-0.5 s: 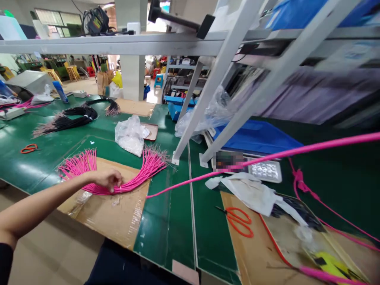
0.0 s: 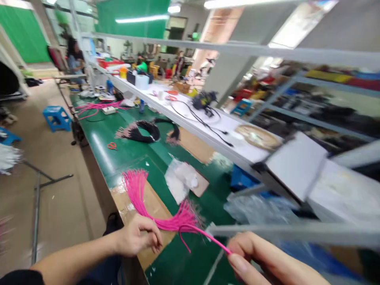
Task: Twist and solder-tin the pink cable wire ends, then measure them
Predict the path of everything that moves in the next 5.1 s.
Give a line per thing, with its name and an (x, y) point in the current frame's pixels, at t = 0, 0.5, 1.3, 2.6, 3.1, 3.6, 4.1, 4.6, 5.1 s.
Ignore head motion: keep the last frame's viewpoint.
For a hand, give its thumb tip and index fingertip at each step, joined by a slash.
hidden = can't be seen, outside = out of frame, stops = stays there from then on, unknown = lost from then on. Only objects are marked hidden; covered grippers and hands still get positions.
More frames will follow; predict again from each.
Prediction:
pink cable with stripped wire ends: hidden (70, 134) (57, 104) (31, 84) (35, 73) (58, 76) (65, 88) (61, 91) (59, 91)
left hand: (156, 237)/(159, 245) (52, 119)/(62, 125) (31, 114)/(30, 110) unknown

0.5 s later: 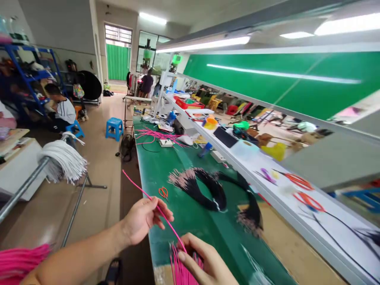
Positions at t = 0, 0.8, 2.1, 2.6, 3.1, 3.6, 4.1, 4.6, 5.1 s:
pink cable with stripped wire ends: (161, 212) (135, 130) (114, 97) (120, 89) (134, 93) (134, 102) (129, 103) stops
left hand: (159, 198)/(166, 212) (110, 132)/(111, 129) unknown
right hand: (178, 251)/(181, 260) (150, 125)/(149, 120) (123, 92)/(123, 94) (128, 87)/(127, 89) (139, 89)/(139, 89) (142, 98)/(142, 100) (135, 103)/(135, 104) (133, 103)/(133, 104) (132, 105)/(132, 103)

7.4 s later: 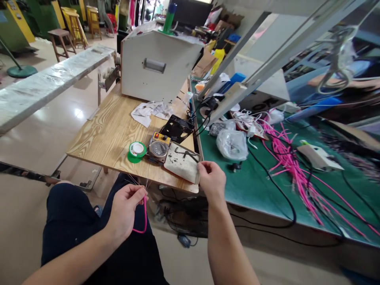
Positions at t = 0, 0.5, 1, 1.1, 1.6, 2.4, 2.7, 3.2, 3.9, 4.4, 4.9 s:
pink cable with stripped wire ends: (138, 231) (143, 234) (143, 232) (142, 232) (143, 231) (146, 227) (145, 227) (143, 230) (142, 228) (145, 226) (148, 226)
flat metal scraper strip: (193, 159) (183, 145) (165, 142) (163, 141) (165, 142) (164, 143) (167, 141) (177, 142) (183, 148) (192, 163) (194, 164)
left hand: (148, 188)/(143, 190) (152, 197)/(147, 199) (153, 200)/(148, 204) (153, 199)/(149, 204) (154, 198)/(149, 203) (156, 195)/(151, 200) (155, 195)/(151, 200) (153, 196)/(149, 199) (151, 193)/(146, 195) (157, 188)/(150, 192) (164, 193)/(155, 196)
right hand: (199, 163)/(198, 165) (187, 144)/(195, 144) (169, 138)/(172, 140) (168, 138)/(171, 140) (171, 137)/(173, 139) (168, 136)/(170, 139) (173, 135)/(175, 137) (182, 136)/(184, 140) (193, 143)/(197, 147) (196, 161)/(199, 161) (157, 191)/(155, 187)

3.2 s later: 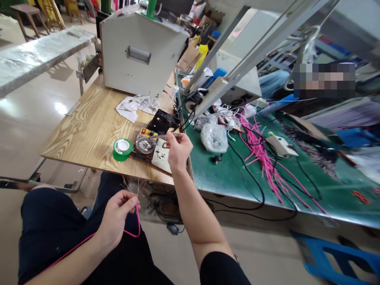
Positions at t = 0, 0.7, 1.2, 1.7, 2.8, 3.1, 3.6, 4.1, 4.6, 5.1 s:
pink cable with stripped wire ends: (129, 234) (128, 232) (130, 230) (134, 229) (130, 226) (131, 226) (130, 226) (129, 228) (128, 225) (128, 224)
flat metal scraper strip: (163, 139) (169, 144) (178, 159) stops
left hand: (139, 196)/(135, 199) (137, 193)/(133, 195) (142, 188)/(136, 192) (150, 192)/(142, 195) (143, 193)/(138, 196) (141, 190)/(137, 193) (141, 187)/(135, 190) (140, 187)/(135, 189) (139, 187)/(134, 190) (140, 184)/(133, 188)
right hand: (168, 132)/(170, 136) (178, 139)/(183, 142) (182, 156)/(185, 156) (143, 191)/(141, 187) (141, 181)/(143, 185) (144, 175)/(144, 171) (147, 191)/(141, 188) (143, 192)/(138, 194) (139, 200)/(134, 203) (146, 191)/(138, 191)

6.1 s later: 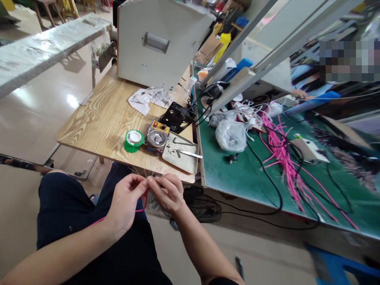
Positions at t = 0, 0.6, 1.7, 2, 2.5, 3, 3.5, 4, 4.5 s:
pink cable with stripped wire ends: (139, 211) (140, 208) (116, 211) (120, 201) (119, 205) (114, 213) (156, 175) (172, 220) (130, 211)
left hand: (152, 179)/(146, 183) (152, 177)/(144, 180) (166, 182)/(151, 190) (164, 184)/(154, 194) (160, 180)/(152, 188) (158, 186)/(158, 189) (158, 178)/(155, 183) (190, 180)/(176, 186) (182, 188)/(180, 193)
right hand: (152, 181)/(145, 183) (159, 186)/(156, 193) (170, 168)/(173, 165) (200, 182)/(167, 168) (163, 170)/(163, 178) (166, 166)/(167, 170) (173, 166)/(175, 161) (166, 162)/(179, 159) (179, 158)/(185, 154)

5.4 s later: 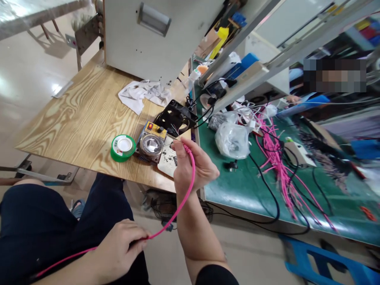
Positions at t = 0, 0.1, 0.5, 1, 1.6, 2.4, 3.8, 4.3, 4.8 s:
pink cable with stripped wire ends: (156, 235) (156, 229) (150, 219) (151, 210) stops
left hand: (147, 239)/(153, 247) (147, 235)/(153, 242) (143, 232)/(146, 233) (141, 223)/(145, 220) (138, 226)/(141, 222) stops
right hand: (175, 144)/(178, 139) (176, 142)/(179, 137) (167, 144)/(167, 142) (167, 144)/(169, 141) (167, 142)/(166, 134) (171, 138)/(169, 134) (170, 138)/(170, 135) (171, 139)/(170, 135) (173, 141)/(173, 135)

